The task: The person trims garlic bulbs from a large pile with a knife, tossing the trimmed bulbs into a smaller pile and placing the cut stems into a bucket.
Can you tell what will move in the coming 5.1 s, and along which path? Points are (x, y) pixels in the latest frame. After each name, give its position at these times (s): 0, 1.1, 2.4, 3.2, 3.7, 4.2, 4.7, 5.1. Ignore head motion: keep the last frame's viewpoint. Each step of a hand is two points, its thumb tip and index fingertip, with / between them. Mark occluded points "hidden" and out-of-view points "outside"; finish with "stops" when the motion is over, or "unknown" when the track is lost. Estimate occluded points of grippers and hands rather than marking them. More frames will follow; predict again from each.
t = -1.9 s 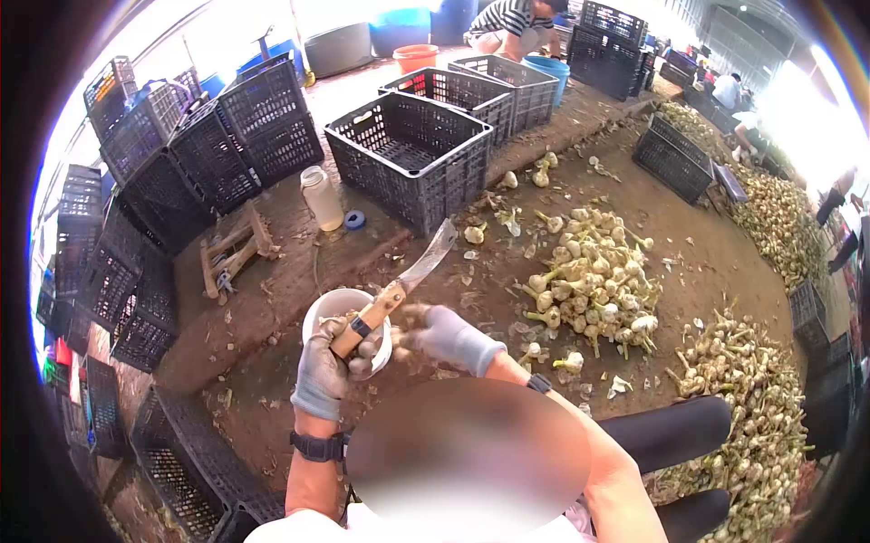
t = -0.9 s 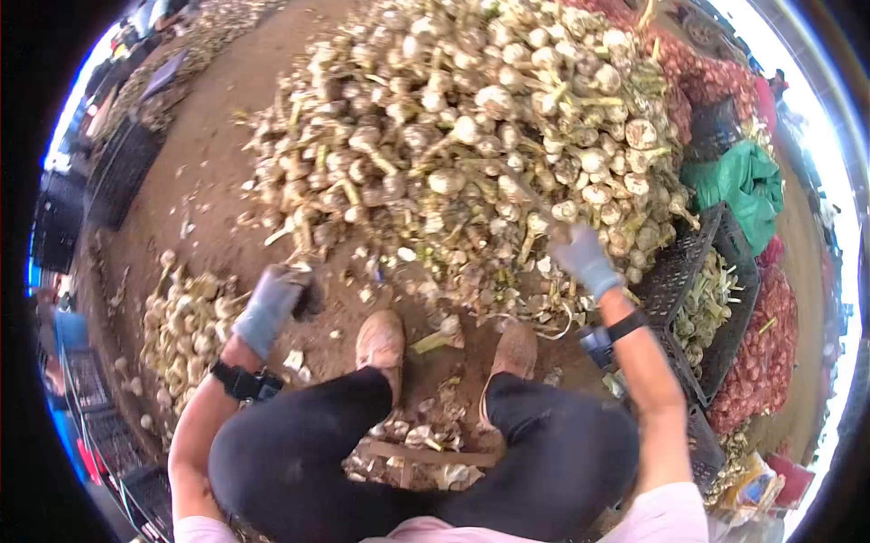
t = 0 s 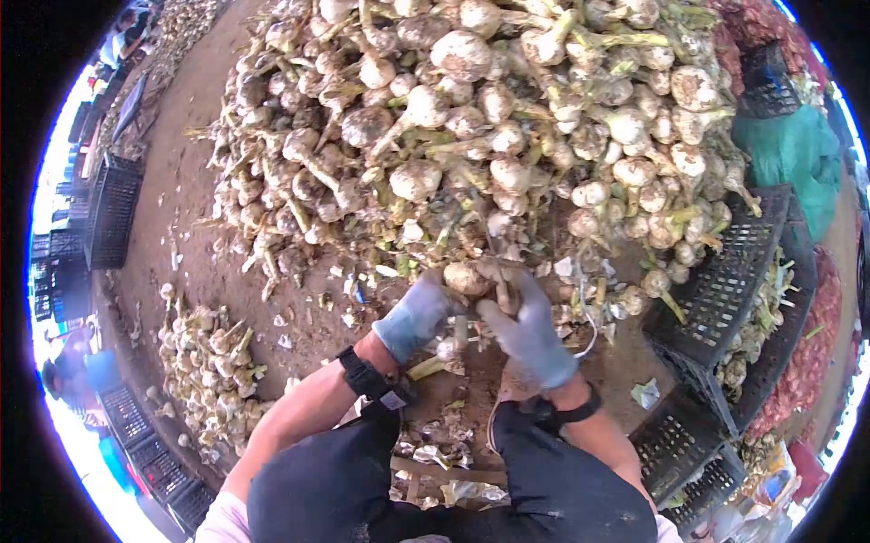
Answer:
wooden-handled knife: (500, 281) (470, 290) (598, 198) (442, 305) (539, 291) (494, 265) (550, 262) (556, 240)
garlic bulb: (465, 280) (427, 322) hidden hidden hidden hidden hidden hidden
garlic bulb: hidden hidden hidden (442, 281) (439, 321) (452, 310) (254, 288) hidden
garlic bulb: (583, 224) (583, 224) (583, 224) (583, 224) (583, 224) (583, 224) (583, 224) (569, 235)
left hand: (467, 302)/(480, 282) (427, 330)/(435, 304) (230, 296)/(227, 284) (432, 310)/(453, 289) (445, 323)/(456, 294) (450, 307)/(457, 285) (265, 287)/(263, 280) (322, 293)/(324, 271)
right hand: (496, 301)/(502, 271) (512, 299)/(505, 284) (599, 236)/(626, 212) (476, 320)/(484, 298) (564, 299)/(560, 285) (470, 301)/(467, 297) (562, 281)/(573, 254) (560, 256)/(576, 224)

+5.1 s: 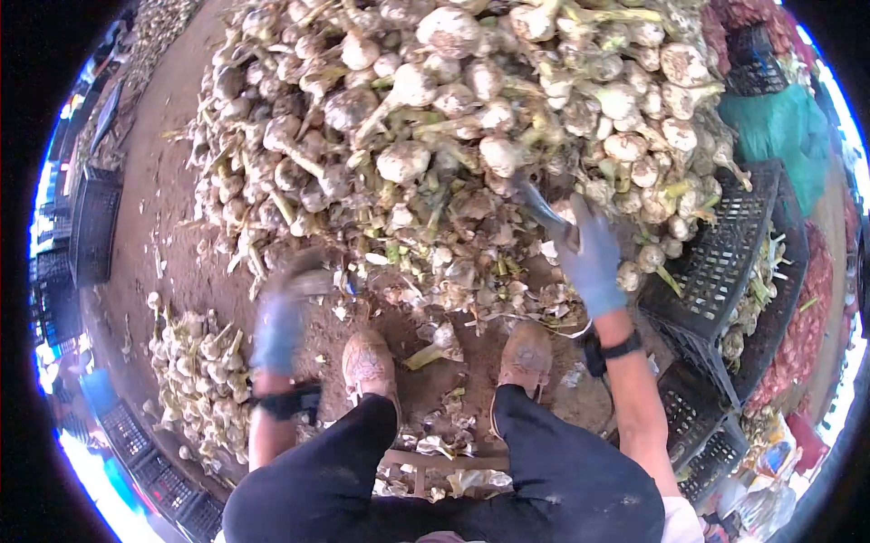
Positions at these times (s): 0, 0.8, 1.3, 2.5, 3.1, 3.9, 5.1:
wooden-handled knife: (551, 217) (446, 306) (509, 256) (563, 286) (499, 267) (505, 264) (483, 268)
garlic bulb: (564, 212) (449, 285) (446, 316) hidden hidden hidden hidden
garlic bulb: hidden hidden hidden hidden (432, 279) (454, 324) (470, 325)
left hand: (311, 287)/(313, 263) (429, 323)/(446, 303) (453, 319)/(452, 298) (217, 302)/(208, 284) (439, 304)/(445, 256) (461, 319)/(466, 292) (457, 312)/(470, 284)
right hand: (556, 233)/(571, 200) (485, 315)/(486, 288) (530, 278)/(527, 267) (562, 307)/(574, 288) (483, 293)/(502, 270) (526, 295)/(526, 278) (486, 309)/(482, 298)

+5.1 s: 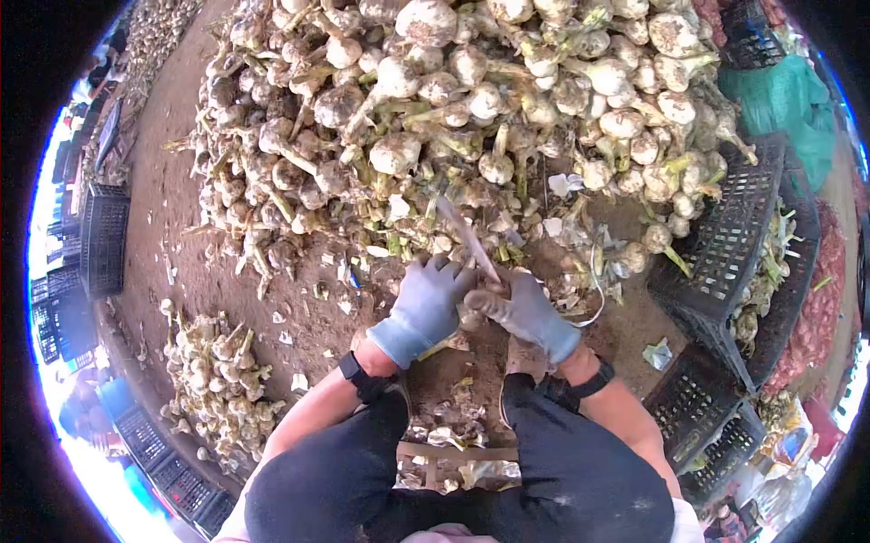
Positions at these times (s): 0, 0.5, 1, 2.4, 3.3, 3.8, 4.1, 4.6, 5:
wooden-handled knife: (478, 254) (475, 275) (623, 238) (584, 247) (460, 266) (647, 233) (629, 247) (499, 262) (441, 295)
garlic bulb: (469, 312) (442, 286) hidden hidden hidden hidden hidden hidden hidden
garlic bulb: (632, 257) (632, 257) (631, 253) (464, 313) (448, 285) hidden hidden hidden hidden
garlic bulb: (657, 239) (657, 239) (657, 239) (657, 239) (657, 239) (660, 238) (582, 253) (445, 254) (449, 271)
left hand: (456, 300)/(468, 271) (447, 287)/(444, 279) (230, 297)/(219, 283) (470, 307)/(476, 282) (456, 275)/(457, 265) (206, 309)/(191, 303) (458, 291)/(469, 271) (430, 277)/(440, 234) (443, 298)/(450, 272)
right hand: (482, 295)/(481, 285) (482, 288)/(486, 261) (623, 260)/(648, 243) (570, 258)/(577, 244) (488, 283)/(494, 256) (647, 261)/(671, 237) (600, 262)/(610, 251) (504, 278)/(510, 249) (483, 299)/(488, 278)

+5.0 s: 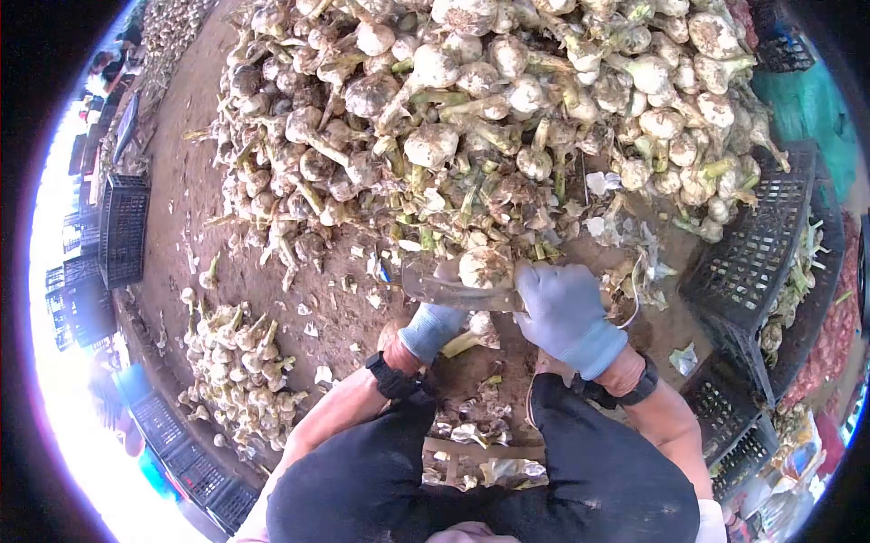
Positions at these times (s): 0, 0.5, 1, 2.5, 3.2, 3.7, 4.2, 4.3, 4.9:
wooden-handled knife: (478, 296) (533, 270) (565, 227) (500, 277) (553, 251) (548, 226) (528, 241) (589, 227) (565, 226)
garlic bulb: (485, 269) (491, 280) (520, 268) hidden hidden hidden hidden hidden hidden
garlic bulb: (534, 163) (534, 163) (534, 163) (481, 254) (485, 296) (509, 254) (429, 251) (300, 254) hidden
garlic bulb: hidden hidden hidden hidden hidden hidden hidden (610, 222) (522, 275)
left hand: (478, 297)/(486, 270) (496, 299)/(510, 272) (483, 249)/(477, 222) (473, 284)/(485, 256) (495, 295)/(505, 276) (462, 246)/(456, 222) (437, 255)/(433, 239) (305, 261)/(301, 247) (507, 289)/(515, 229)
right hand: (521, 301)/(528, 280) (561, 282)/(566, 256) (532, 260)/(521, 261) (531, 291)/(533, 259) (579, 267)/(582, 245) (518, 259)/(514, 258) (556, 259)/(561, 232) (600, 243)/(610, 206) (546, 260)/(537, 249)

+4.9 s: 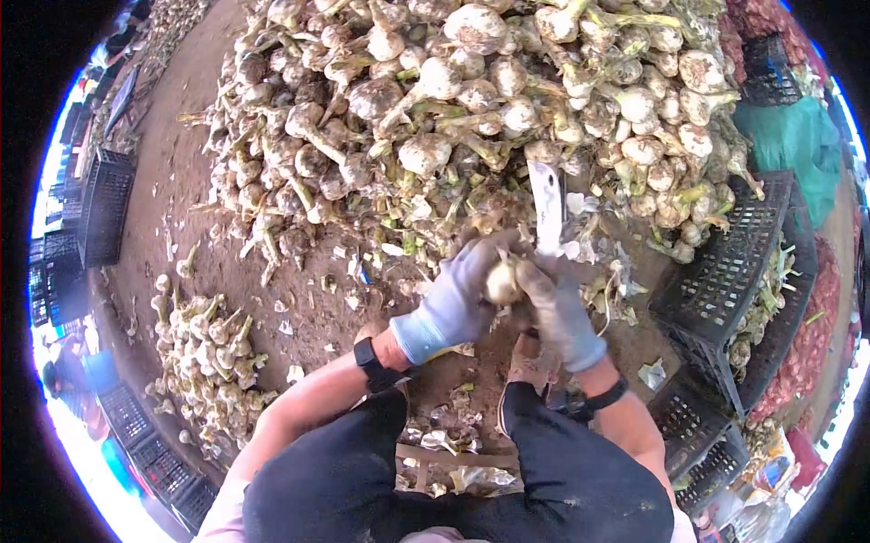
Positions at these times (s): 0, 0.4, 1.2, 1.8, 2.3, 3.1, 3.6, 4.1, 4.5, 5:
wooden-handled knife: (548, 238) (467, 299) (465, 306) (502, 257) (485, 270) (522, 265) (466, 283) (477, 290) (608, 254) (509, 247)
garlic bulb: (504, 281) (465, 273) (472, 288) (483, 312) (449, 279) hidden hidden hidden hidden hidden
garlic bulb: (541, 152) (541, 152) (541, 152) (541, 152) (541, 152) (506, 210) (467, 260) (473, 269) (482, 290) (470, 287)
left hand: (489, 294)/(500, 238) (459, 296)/(465, 264) (470, 313)/(475, 291) (467, 296)/(480, 273) (458, 275)/(461, 269) (466, 266)/(484, 260) (453, 289)/(475, 263) (458, 304)/(486, 285) (485, 300)/(481, 265) (462, 282)/(468, 262)
right hand: (529, 268)/(519, 258) (492, 316)/(502, 279) (505, 311)/(505, 280) (493, 296)/(489, 298) (499, 282)/(505, 254) (519, 266)/(519, 260) (497, 298)/(507, 272) (504, 291)/(504, 258) (578, 266)/(583, 260) (498, 278)/(493, 277)

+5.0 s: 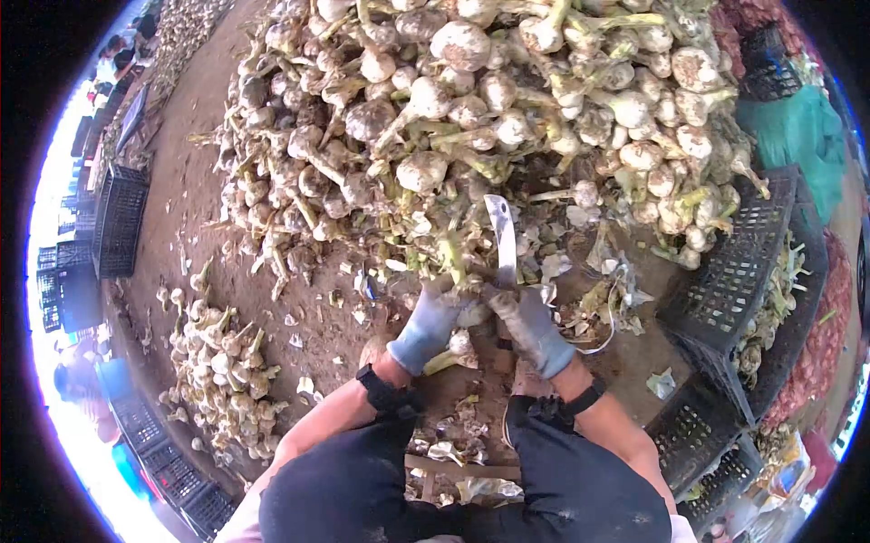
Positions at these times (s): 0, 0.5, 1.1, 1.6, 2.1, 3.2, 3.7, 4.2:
wooden-handled knife: (506, 261) (607, 248) (505, 278) (466, 320) (543, 268) (750, 250) (511, 309) (473, 301)
garlic bulb: (468, 301) (243, 283) hidden hidden hidden hidden hidden hidden
garlic bulb: (585, 193) (585, 193) (479, 268) (476, 297) (488, 308) hidden hidden hidden
garlic bulb: (688, 258) (688, 258) (688, 258) (688, 258) (688, 258) (705, 262) (516, 268) (473, 282)
left hand: (460, 296)/(467, 276) (246, 288)/(243, 276) (478, 305)/(492, 291) (475, 319)/(478, 296) (476, 306)/(483, 284) (245, 280)/(241, 263) (486, 304)/(505, 292) (470, 299)/(478, 271)
right hand: (494, 291)/(492, 290) (588, 239)/(602, 223) (496, 290)/(493, 258) (510, 324)/(506, 292) (529, 303)/(531, 301) (731, 234)/(738, 232) (512, 340)/(514, 311) (505, 319)/(516, 290)

